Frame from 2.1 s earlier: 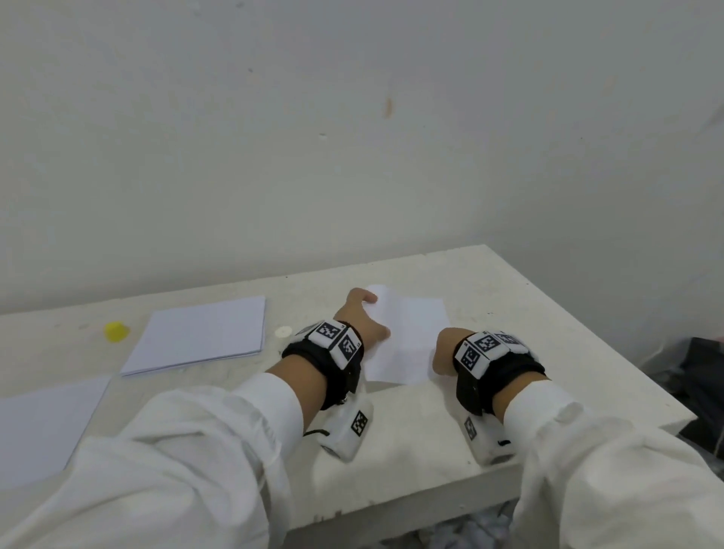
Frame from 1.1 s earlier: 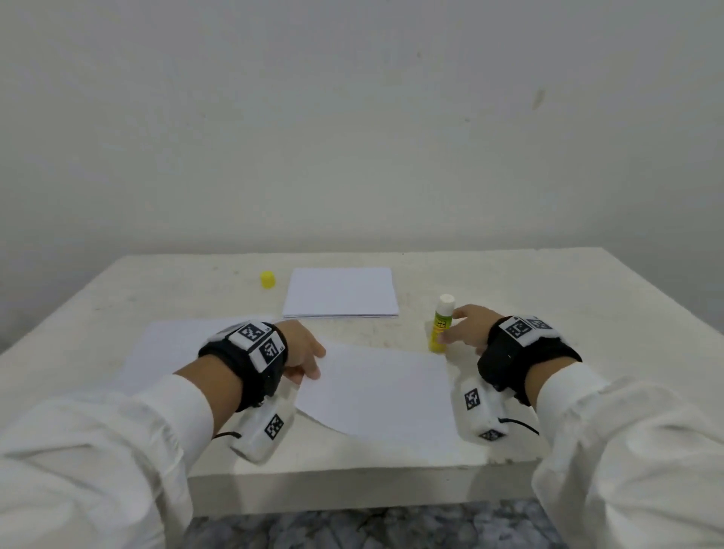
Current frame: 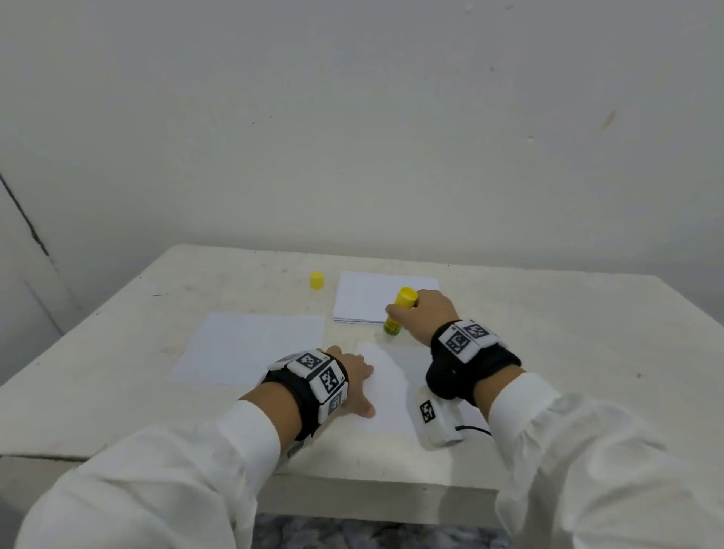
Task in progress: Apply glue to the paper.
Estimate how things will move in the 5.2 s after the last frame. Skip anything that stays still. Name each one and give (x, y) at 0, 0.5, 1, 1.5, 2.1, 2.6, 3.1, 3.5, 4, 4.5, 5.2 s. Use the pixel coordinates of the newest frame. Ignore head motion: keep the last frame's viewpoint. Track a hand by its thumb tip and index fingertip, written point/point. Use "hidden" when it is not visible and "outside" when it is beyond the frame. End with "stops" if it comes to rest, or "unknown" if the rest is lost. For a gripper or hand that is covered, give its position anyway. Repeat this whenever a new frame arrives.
yellow glue stick: (399, 311) (370, 323) (449, 329) (481, 331) (372, 338) (369, 374) (386, 391) (481, 393) (504, 333) (490, 336) (509, 368)
left hand: (374, 409)/(369, 363) (366, 412)/(369, 360) (358, 421)/(367, 359) (358, 419)/(364, 362) (362, 434)/(358, 345) (355, 427)/(359, 360) (357, 430)/(363, 350) (358, 425)/(359, 354) (361, 424)/(358, 352) (442, 408)/(420, 363) (455, 402)/(444, 367)
right hand: (390, 307)/(411, 320) (365, 322)/(382, 326) (441, 327)/(460, 332) (471, 328)/(491, 336) (362, 338)/(381, 342) (361, 372)/(381, 377) (374, 392)/(398, 395) (466, 392)/(492, 398) (489, 331)/(510, 340) (477, 337)/(497, 339) (490, 368)/(518, 370)

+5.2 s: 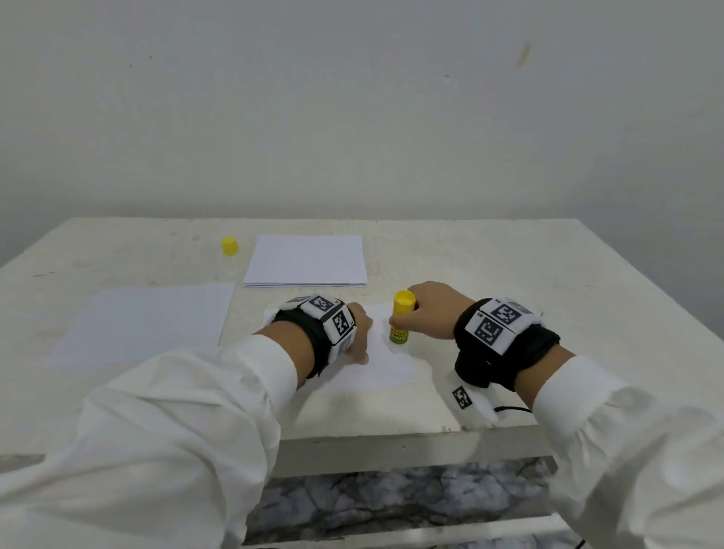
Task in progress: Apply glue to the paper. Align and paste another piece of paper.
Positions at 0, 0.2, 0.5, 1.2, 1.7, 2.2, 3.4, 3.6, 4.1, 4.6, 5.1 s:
white paper sheet: (144, 323) (144, 323) (144, 323) (144, 323) (144, 323) (144, 323) (134, 315) (139, 312) (272, 293) (328, 341) (326, 344)
yellow glue stick: (402, 317) (408, 333) (426, 284) (427, 270) stops
left hand: (366, 356)/(360, 323) (367, 353)/(365, 318) (364, 357)/(359, 325) (365, 357)/(367, 327) (363, 349)/(360, 332) (166, 325)/(161, 308) (143, 352)/(101, 342) (141, 344)/(115, 331) (218, 322)/(222, 314) (269, 363)/(275, 354) (268, 367)/(272, 356)
right hand: (391, 319)/(415, 319) (395, 334)/(418, 335) (417, 293)/(420, 290) (423, 282)/(432, 271) (428, 302)/(445, 294) (240, 304)/(264, 301) (190, 335)/(210, 256) (187, 306)/(213, 298) (336, 309)/(343, 303) (385, 351)/(393, 350) (385, 352)/(403, 347)

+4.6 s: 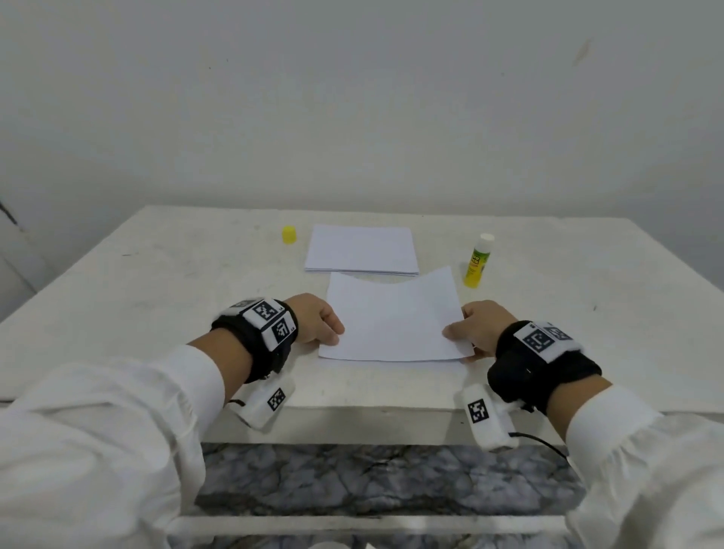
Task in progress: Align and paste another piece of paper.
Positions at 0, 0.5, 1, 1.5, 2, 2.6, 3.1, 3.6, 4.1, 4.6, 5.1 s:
left hand: (335, 339)/(340, 332) (334, 343)/(337, 334) (333, 332)/(337, 325) (324, 343)/(331, 333) (325, 348)/(329, 334) stops
right hand: (444, 334)/(453, 332) (442, 336)/(462, 331) (450, 340)/(461, 332) (451, 342)/(459, 336) (448, 343)/(453, 336) (451, 342)/(453, 339) (458, 350)/(471, 337) stops

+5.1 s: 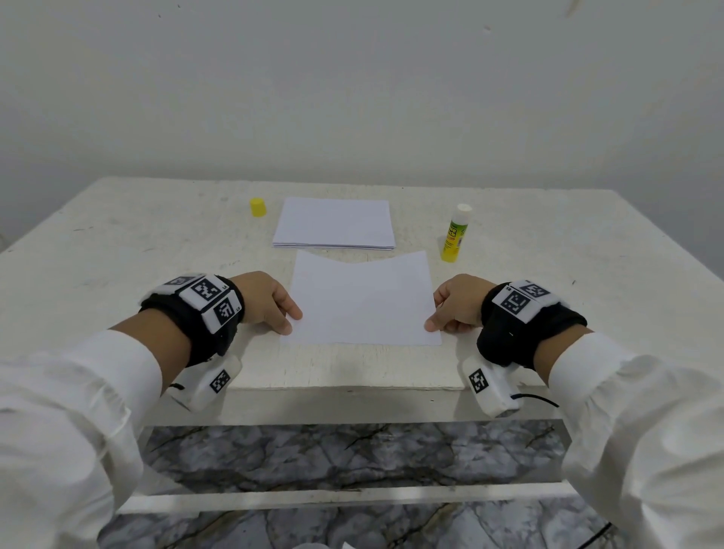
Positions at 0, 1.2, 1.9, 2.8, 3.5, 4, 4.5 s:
white paper sheet: (362, 301) (349, 302) (350, 303) (307, 286) stops
left hand: (291, 329)/(299, 317) (292, 329)/(300, 317) (293, 330)/(301, 281) (309, 339)/(322, 265) (397, 348)/(387, 271) (288, 342)/(304, 265) (286, 345)/(304, 265)
right hand: (430, 330)/(442, 317) (427, 335)/(435, 325) (425, 325)/(427, 277) (346, 343)/(359, 266) (406, 343)/(412, 268) (407, 340)/(374, 276) (311, 338)/(315, 276)

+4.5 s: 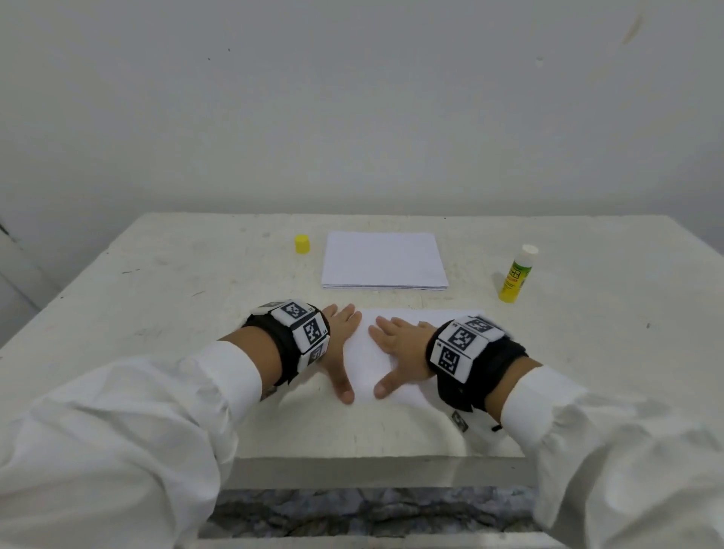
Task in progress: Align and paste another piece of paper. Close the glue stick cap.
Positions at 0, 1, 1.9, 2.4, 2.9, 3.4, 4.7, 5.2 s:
white paper sheet: (379, 354) (379, 354) (379, 354) (451, 361) (410, 261) (384, 247) (401, 248) (401, 248)
yellow glue stick: (518, 274) (518, 274) (518, 274) (518, 274) (518, 274) (518, 274) (511, 276) (416, 231)
left hand: (347, 400)/(356, 308) (455, 402)/(418, 305) (390, 392)/(359, 304) (355, 361)/(368, 329) (334, 279)/(340, 263) (363, 300)/(334, 247) (525, 275)/(514, 274) (414, 220)/(418, 225)
right hand: (374, 394)/(370, 322) (495, 397)/(468, 311) (493, 395)/(469, 316) (492, 396)/(470, 318) (461, 278)/(444, 271) (418, 295)/(435, 264) (526, 291)/(510, 272) (431, 254)/(436, 254)

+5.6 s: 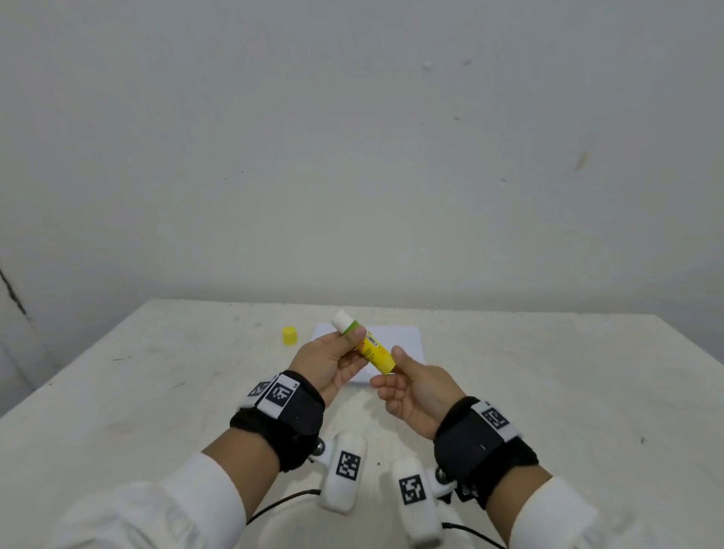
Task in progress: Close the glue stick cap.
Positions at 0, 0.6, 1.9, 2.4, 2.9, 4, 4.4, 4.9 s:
yellow glue stick: (364, 342) (361, 334) (340, 343) (317, 345) (260, 355) (335, 379) (376, 386) (367, 381)
yellow glue cap: (290, 335) (290, 335) (290, 335) (290, 335) (290, 335) (338, 339) (378, 358) (368, 353)
left hand: (362, 328)/(365, 333) (354, 323)/(360, 326) (334, 327)/(337, 331) (310, 330)/(314, 333) (259, 337)/(263, 345) (344, 388)/(343, 370) (387, 392)/(385, 379) (378, 388)/(370, 378)
right hand: (393, 346)/(379, 367) (377, 355)/(382, 347) (370, 339)/(357, 366) (344, 343)/(333, 365) (279, 327)/(293, 342) (337, 342)/(334, 325) (371, 364)/(370, 345) (355, 354)/(370, 344)

